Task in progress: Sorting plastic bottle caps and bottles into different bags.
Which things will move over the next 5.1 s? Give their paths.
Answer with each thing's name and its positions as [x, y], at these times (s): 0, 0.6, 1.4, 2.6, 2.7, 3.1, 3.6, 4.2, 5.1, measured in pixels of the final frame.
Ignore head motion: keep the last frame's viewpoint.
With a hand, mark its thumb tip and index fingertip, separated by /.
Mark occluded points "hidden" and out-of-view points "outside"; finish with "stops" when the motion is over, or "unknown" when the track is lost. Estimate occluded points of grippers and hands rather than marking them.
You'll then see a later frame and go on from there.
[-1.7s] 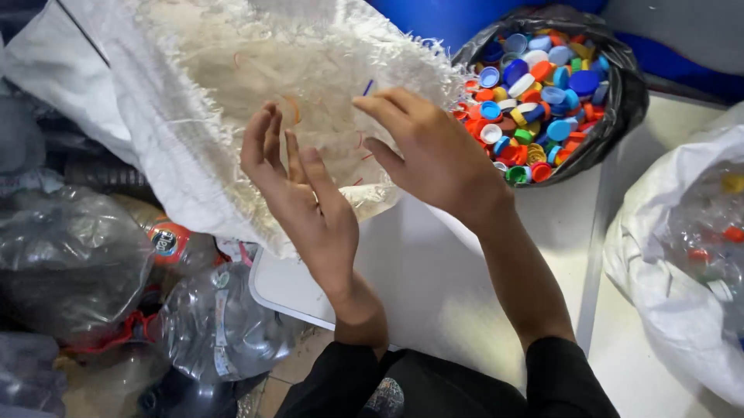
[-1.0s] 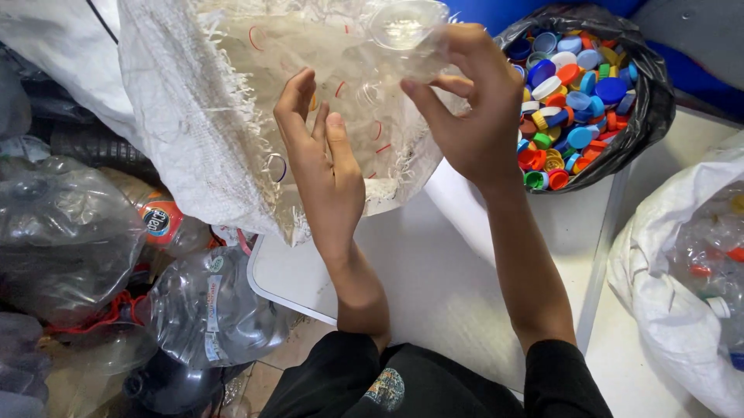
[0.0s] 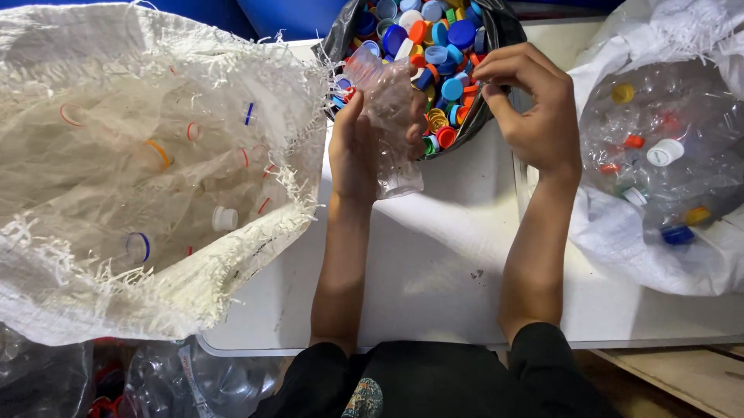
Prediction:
clear plastic bottle: [389, 122] [399, 117] [370, 99] [408, 119] [410, 117] [413, 124] [391, 129] [392, 130] [410, 170]
white bottle cap: hidden hidden [400, 101] [435, 94] [441, 93] [445, 103] [454, 94] [453, 104] [452, 118]
left hand: [357, 94]/[409, 83] [403, 91]/[404, 55] [382, 108]/[359, 67] [430, 129]/[420, 87] [433, 128]/[424, 84] [441, 134]/[429, 88] [408, 129]/[389, 94] [397, 139]/[392, 107] [417, 190]/[428, 132]
right hand: [486, 90]/[480, 81] [497, 80]/[495, 64] [398, 127]/[397, 112] [445, 107]/[441, 89] [444, 110]/[445, 86] [450, 120]/[446, 93] [456, 104]/[450, 83] [443, 160]/[431, 141] [466, 120]/[459, 104]

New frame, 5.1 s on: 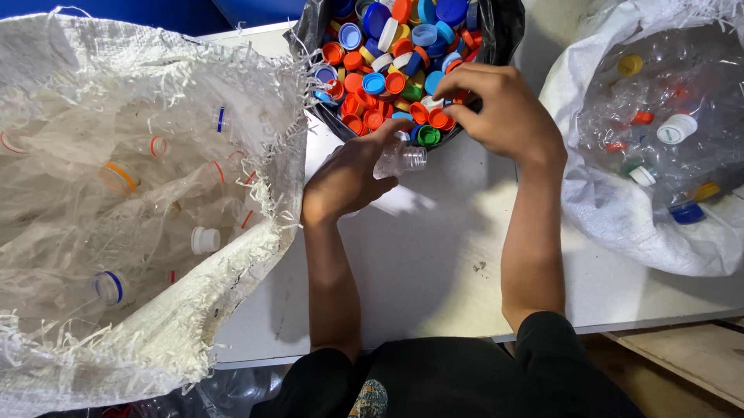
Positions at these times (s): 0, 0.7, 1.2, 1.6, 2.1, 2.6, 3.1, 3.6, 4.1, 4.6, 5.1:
clear plastic bottle: [389, 164] [390, 169] [386, 170] [385, 160] [371, 150] [379, 134] [383, 135] [386, 179] [395, 161] [398, 217] [414, 188]
green bottle cap: [428, 136] [428, 142] [427, 145] [419, 129] [412, 106] [412, 106] [412, 106] [412, 106] hidden hidden hidden
dark blue bottle cap: hidden hidden hidden hidden [437, 86] [413, 108] [409, 114] [430, 127] [441, 150] [456, 177] [436, 194]
left hand: [398, 184]/[406, 121] [392, 187]/[398, 140] [388, 184]/[391, 139] [389, 179]/[386, 127] [389, 159]/[370, 115] [400, 147]/[386, 101] [402, 146]/[383, 94] [427, 178]/[419, 145] [432, 149]/[417, 98] [442, 227]/[455, 194] [427, 198]/[434, 139]
right hand: [448, 104]/[439, 86] [428, 146]/[418, 130] [436, 146]/[429, 134] [428, 128]/[427, 114] [429, 97]/[424, 79] [412, 134]/[411, 101] [407, 135]/[407, 100] [400, 123]/[432, 113] [424, 87]/[441, 107] [427, 213]/[416, 149] [406, 218]/[368, 175]

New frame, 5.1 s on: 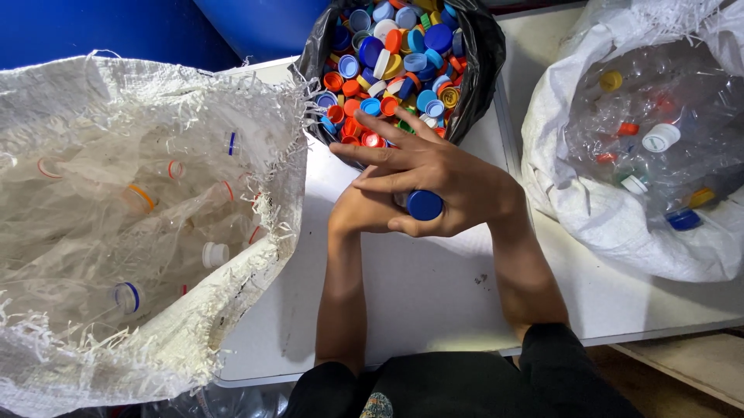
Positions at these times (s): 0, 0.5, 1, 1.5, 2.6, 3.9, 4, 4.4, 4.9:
clear plastic bottle: [407, 202] [413, 151] [410, 135] [413, 142] [414, 136] [418, 171] [430, 178] [430, 170] [410, 152]
dark blue bottle cap: [424, 204] [433, 152] [456, 116] [458, 116] [451, 108] [436, 119] [413, 115] [398, 108] [406, 107]
left hand: [423, 212]/[425, 157] [435, 141]/[422, 124] [437, 149]/[410, 90] [439, 169]/[415, 95] [440, 159]/[410, 86] [439, 165]/[403, 97] [432, 154]/[393, 97] [422, 143]/[373, 90] [422, 147]/[370, 86]
right hand: [398, 228]/[362, 190] [387, 161]/[373, 111] [423, 150]/[430, 90] [444, 150]/[432, 95] [434, 131]/[436, 92] [430, 137]/[435, 98] [433, 137]/[435, 97] [433, 143]/[436, 93] [443, 137]/[451, 112]

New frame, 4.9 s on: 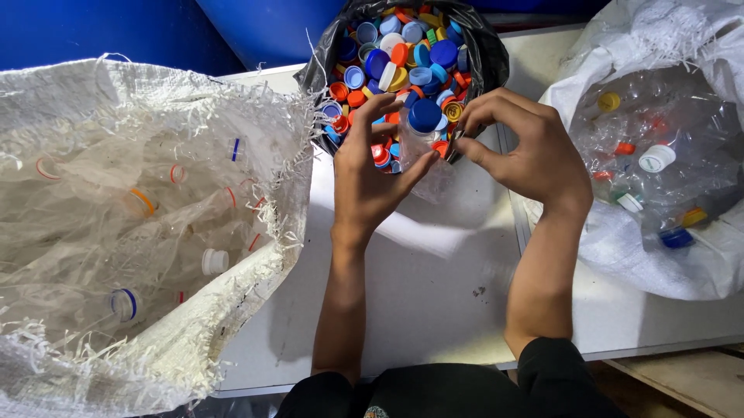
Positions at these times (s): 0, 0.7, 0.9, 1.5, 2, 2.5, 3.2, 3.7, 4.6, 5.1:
clear plastic bottle: [425, 160] [439, 139] [441, 133] [436, 122] [436, 126] [427, 135] [615, 118] outside hidden hidden
dark blue bottle cap: [424, 115] [412, 141] [408, 138] [404, 135] [383, 121] [358, 118] [554, 61] outside hidden hidden
left hand: [437, 155]/[389, 92] [436, 158]/[409, 109] [437, 149]/[406, 107] [428, 138]/[389, 109] [420, 124]/[383, 102] [384, 117]/[355, 95] [472, 132]/[471, 119] [683, 107]/[727, 74] [613, 170]/[647, 112] [84, 339]/[43, 320]
right hand: [459, 146]/[468, 121] [446, 171]/[456, 149] [464, 149]/[477, 140] [465, 151]/[482, 149] [460, 152]/[459, 118] [454, 167]/[465, 119] [618, 164]/[666, 106] outside [689, 116]/outside [191, 277]/[155, 264]

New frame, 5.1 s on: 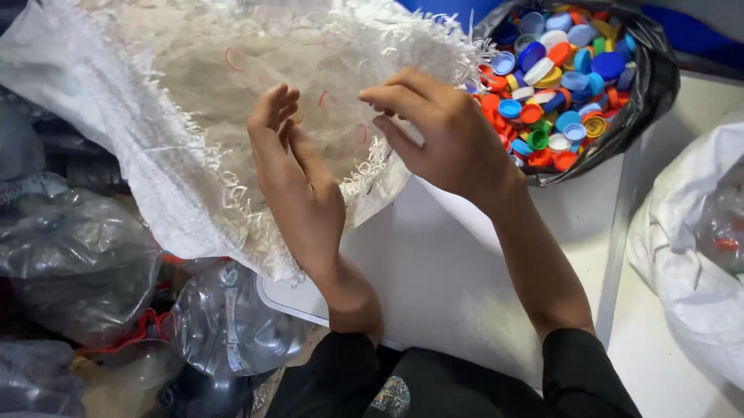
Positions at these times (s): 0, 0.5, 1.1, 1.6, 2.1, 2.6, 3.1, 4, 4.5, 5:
clear plastic bottle with red neck ring: hidden [362, 144] [587, 157] [554, 132] [530, 111] [536, 135] [548, 144] [557, 144] [541, 160] [534, 142]
red bottle cap: hidden hidden hidden hidden hidden [593, 128] [588, 145] [598, 156] [604, 162] [632, 174]
left hand: [298, 130]/[290, 97] [320, 138]/[308, 101] [555, 208]/[567, 142] [550, 152]/[542, 110] [513, 123]/[535, 82] [542, 126]/[544, 112] [551, 142]/[559, 121] [579, 159]/[576, 123] [567, 172]/[568, 147] [558, 152]/[554, 116]
right hand: [382, 123]/[372, 94] [366, 141]/[362, 119] [589, 155]/[635, 130] [618, 123]/[627, 104] [540, 126]/[552, 104] [586, 139]/[605, 110] [582, 155]/[596, 130] [606, 117]/[610, 146] [578, 149]/[616, 170] [578, 120]/[591, 153]

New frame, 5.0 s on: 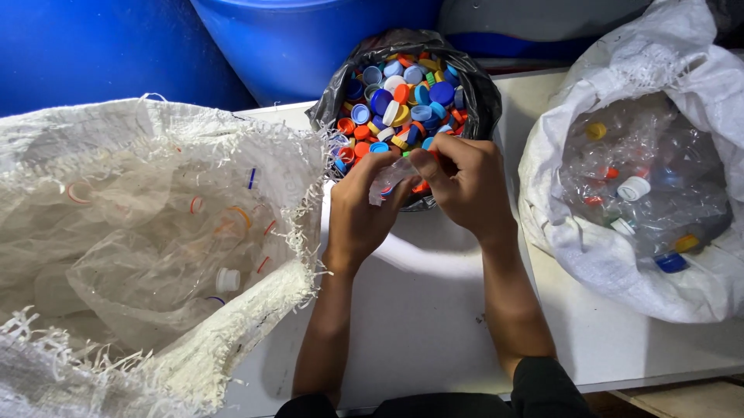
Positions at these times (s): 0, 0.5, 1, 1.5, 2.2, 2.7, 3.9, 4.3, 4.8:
clear plastic bottle with red neck ring: [392, 180] [417, 168] [437, 219] [454, 208] [451, 212] [460, 209] [638, 182] [702, 133] [671, 175]
red bottle cap: [470, 180] [494, 185] [523, 191] hidden hidden hidden outside [687, 202] [632, 209]
left hand: [415, 180]/[395, 154] [435, 198]/[408, 141] [439, 209]/[451, 220] [466, 246]/[456, 211] [459, 242]/[456, 206] [466, 242]/[454, 213] [534, 202]/[531, 182] [692, 138]/[699, 72] [678, 146]/[700, 126]
right hand: [412, 153]/[440, 171] [473, 132]/[475, 146] [503, 210]/[492, 202] [487, 153]/[502, 193] [493, 155]/[504, 196] [498, 150]/[492, 180] outside/[721, 173] [708, 183]/[712, 174] [669, 179]/[710, 150]

